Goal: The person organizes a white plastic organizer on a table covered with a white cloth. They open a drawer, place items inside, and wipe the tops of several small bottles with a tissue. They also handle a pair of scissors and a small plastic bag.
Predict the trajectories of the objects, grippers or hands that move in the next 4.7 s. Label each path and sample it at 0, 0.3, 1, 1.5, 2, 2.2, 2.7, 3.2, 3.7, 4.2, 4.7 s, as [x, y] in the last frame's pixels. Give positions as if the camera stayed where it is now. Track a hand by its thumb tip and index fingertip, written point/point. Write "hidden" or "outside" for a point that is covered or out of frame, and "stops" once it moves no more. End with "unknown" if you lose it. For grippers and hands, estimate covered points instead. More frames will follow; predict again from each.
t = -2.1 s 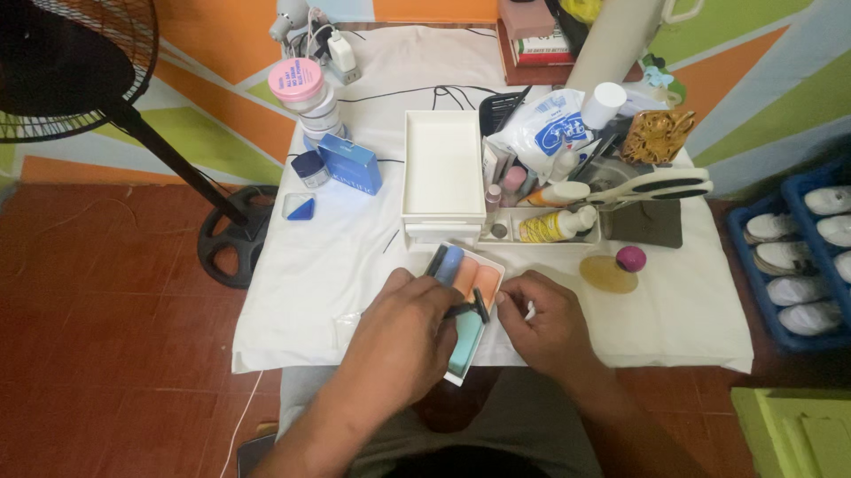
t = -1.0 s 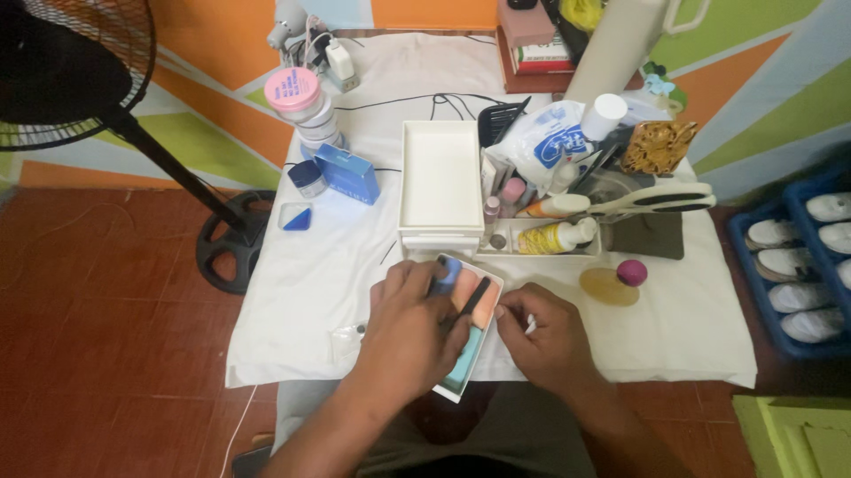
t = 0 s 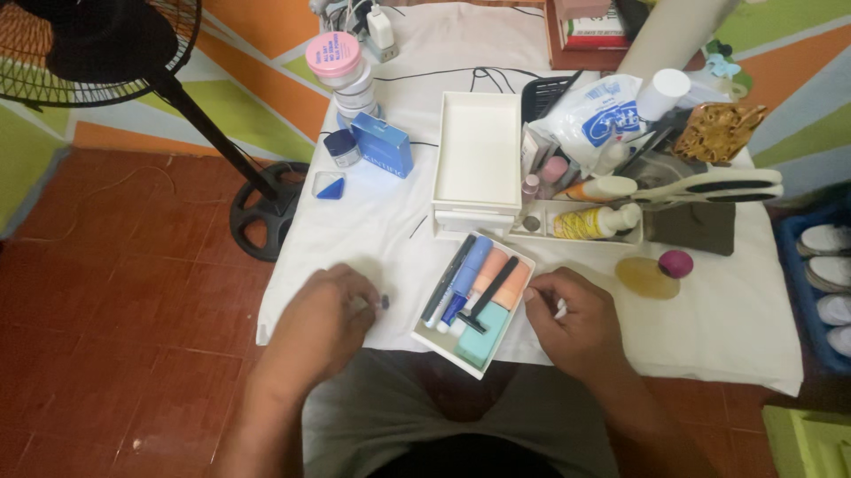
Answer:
white plastic drawer: [473, 304] [473, 304] [482, 307] [479, 303] [480, 313] [482, 313] [473, 293] [476, 264] [473, 246] [472, 231] [475, 230]
small clear plastic bag: [376, 303] [449, 320] [458, 329] [449, 346] [449, 346] [449, 346] [449, 346] [449, 346] [449, 346] [449, 346] hidden
crumpled white tissue: [560, 308] [563, 312] [563, 311] [562, 314] [542, 395] [541, 392] [540, 360] [545, 329] hidden hidden hidden
left hand: [373, 311]/[376, 306] [427, 317]/[444, 307] [438, 325]/[456, 308] [438, 312]/[422, 286] [452, 397]/[453, 340] [439, 376]/[439, 361] [439, 353]/[435, 340] [446, 321]/[436, 311] [442, 278]/[418, 225] [447, 249]/[444, 214] [446, 241]/[438, 240]
right hand: [529, 295]/[531, 291] [532, 295]/[534, 293] [531, 299]/[533, 294] [530, 300]/[533, 294] [499, 389]/[515, 383] [498, 388]/[515, 385] [495, 359]/[519, 355] [505, 326]/[528, 324] [500, 286]/[518, 285] [497, 252]/[522, 228] [500, 238]/[514, 231]

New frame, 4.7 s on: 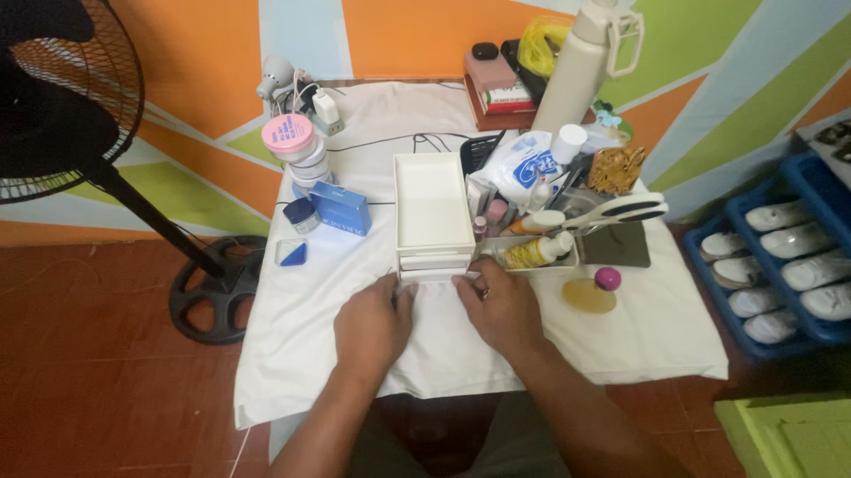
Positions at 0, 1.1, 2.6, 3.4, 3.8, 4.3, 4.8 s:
left hand: [411, 288]/[402, 288] [333, 301]/[330, 297] [253, 305]/[265, 315] [295, 190]/[295, 201] [289, 189]/[291, 192] [280, 196]/[280, 213] [255, 307]/[272, 329]
right hand: [457, 280]/[468, 272] [518, 331]/[516, 313] [739, 330]/[742, 352] [533, 307]/[513, 298] [387, 315]/[376, 295] [392, 357]/[374, 347] [387, 369]/[360, 341]

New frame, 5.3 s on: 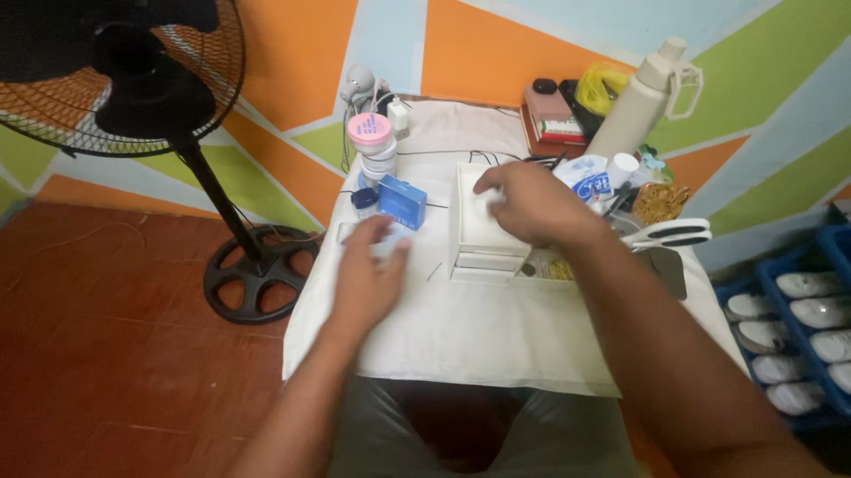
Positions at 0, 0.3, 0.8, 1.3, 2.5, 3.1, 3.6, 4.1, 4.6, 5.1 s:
crumpled white tissue: [492, 200] [470, 213] [469, 230] [479, 225] [489, 265] [494, 280] [514, 279] [461, 277] [521, 294] [504, 310]
left hand: [406, 243]/[387, 215] [451, 231]/[454, 196] [448, 231]/[445, 207] [452, 238]/[458, 208] [452, 242]/[461, 217] [452, 241]/[459, 215] [459, 246]/[457, 217] [461, 247]/[453, 214] [470, 255]/[458, 213] [453, 253]/[447, 216]
right hand: [489, 208]/[481, 190] [475, 223]/[473, 210] [477, 229]/[476, 224] [479, 235]/[486, 220] [481, 263]/[495, 268] [491, 285]/[504, 295] [506, 284]/[517, 293] [457, 285]/[469, 289] [515, 300]/[526, 302] [509, 322]/[522, 319]

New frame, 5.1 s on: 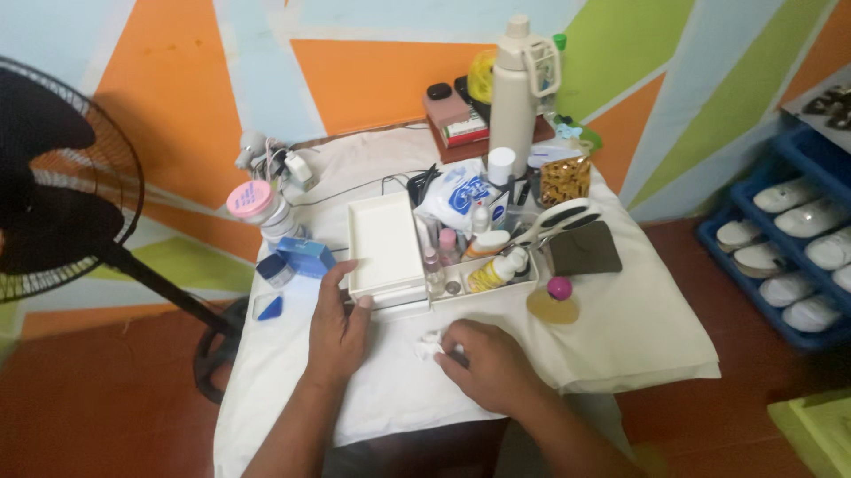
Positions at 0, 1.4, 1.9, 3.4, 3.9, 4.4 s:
crumpled white tissue: [431, 345] [437, 363] hidden [434, 391] [426, 375] [384, 314]
white and blue tissue pack: [459, 194] [460, 182] [553, 317] [525, 329] stops
white scissors with black grips: [552, 223] [552, 223] [552, 223] [563, 207] [375, 227] [320, 294]
left hand: [366, 301]/[353, 265] [443, 214]/[457, 169] [524, 335]/[524, 323] [557, 204]/[553, 197] [325, 183]/[349, 180] [287, 249]/[310, 246]
right hand: [438, 357]/[451, 350] [449, 366]/[456, 356] [433, 395]/[425, 360] [439, 396]/[447, 383] [444, 377]/[435, 354] [391, 338]/[384, 324]

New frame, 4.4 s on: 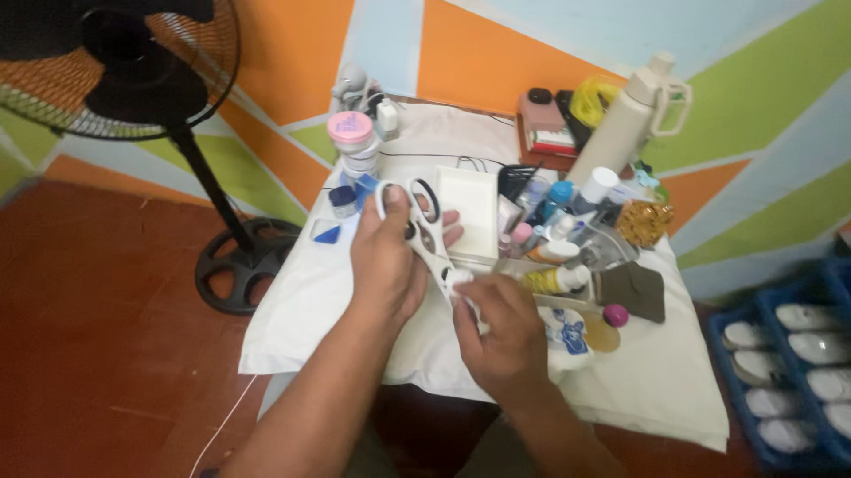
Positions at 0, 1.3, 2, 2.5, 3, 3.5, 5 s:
crumpled white tissue: [460, 280] [426, 320] [455, 320] [461, 349] [453, 332] hidden [454, 336]
white scissors with black grips: [424, 239] [367, 284] [388, 300] [387, 321] [374, 330] stops
yellow bottle with white cap: [555, 280] [555, 280] [555, 280] [555, 280] [555, 280] hidden [428, 295]
left hand: [394, 189]/[410, 194] [331, 240]/[358, 250] [349, 274]/[362, 266] [346, 306]/[340, 281] [379, 262]/[370, 249] [585, 284]/[605, 264] [434, 293]/[428, 262]
right hand: [458, 304]/[459, 289] [427, 330]/[427, 320] [459, 325]/[457, 321] [464, 347]/[463, 345] [456, 333]/[456, 331] [453, 344]/[448, 320] [458, 332]/[458, 326]

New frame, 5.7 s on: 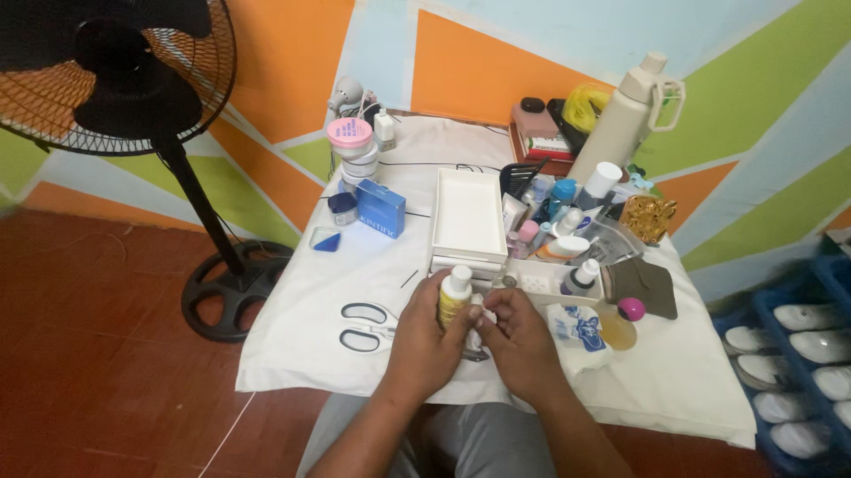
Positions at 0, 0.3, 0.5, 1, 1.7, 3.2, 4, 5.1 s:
crumpled white tissue: [483, 312] [487, 301] [495, 297] [468, 291] [501, 288] [495, 282] [504, 305] [500, 294]
yellow bottle with white cap: [453, 299] [452, 297] [455, 299] [459, 313] [454, 304] [461, 312] stops
left hand: [473, 307]/[453, 269] [471, 306]/[449, 268] [471, 311]/[450, 270] [469, 322]/[445, 273] [472, 313]/[454, 282] [473, 325]/[470, 302] [479, 337]/[477, 309] [475, 334]/[476, 312]
right hand: [476, 317]/[480, 310] [490, 321]/[485, 306] [502, 311]/[505, 292] [471, 310]/[469, 286] [504, 297]/[504, 289] [487, 287]/[492, 279] [490, 316]/[482, 292] [486, 309]/[486, 288]

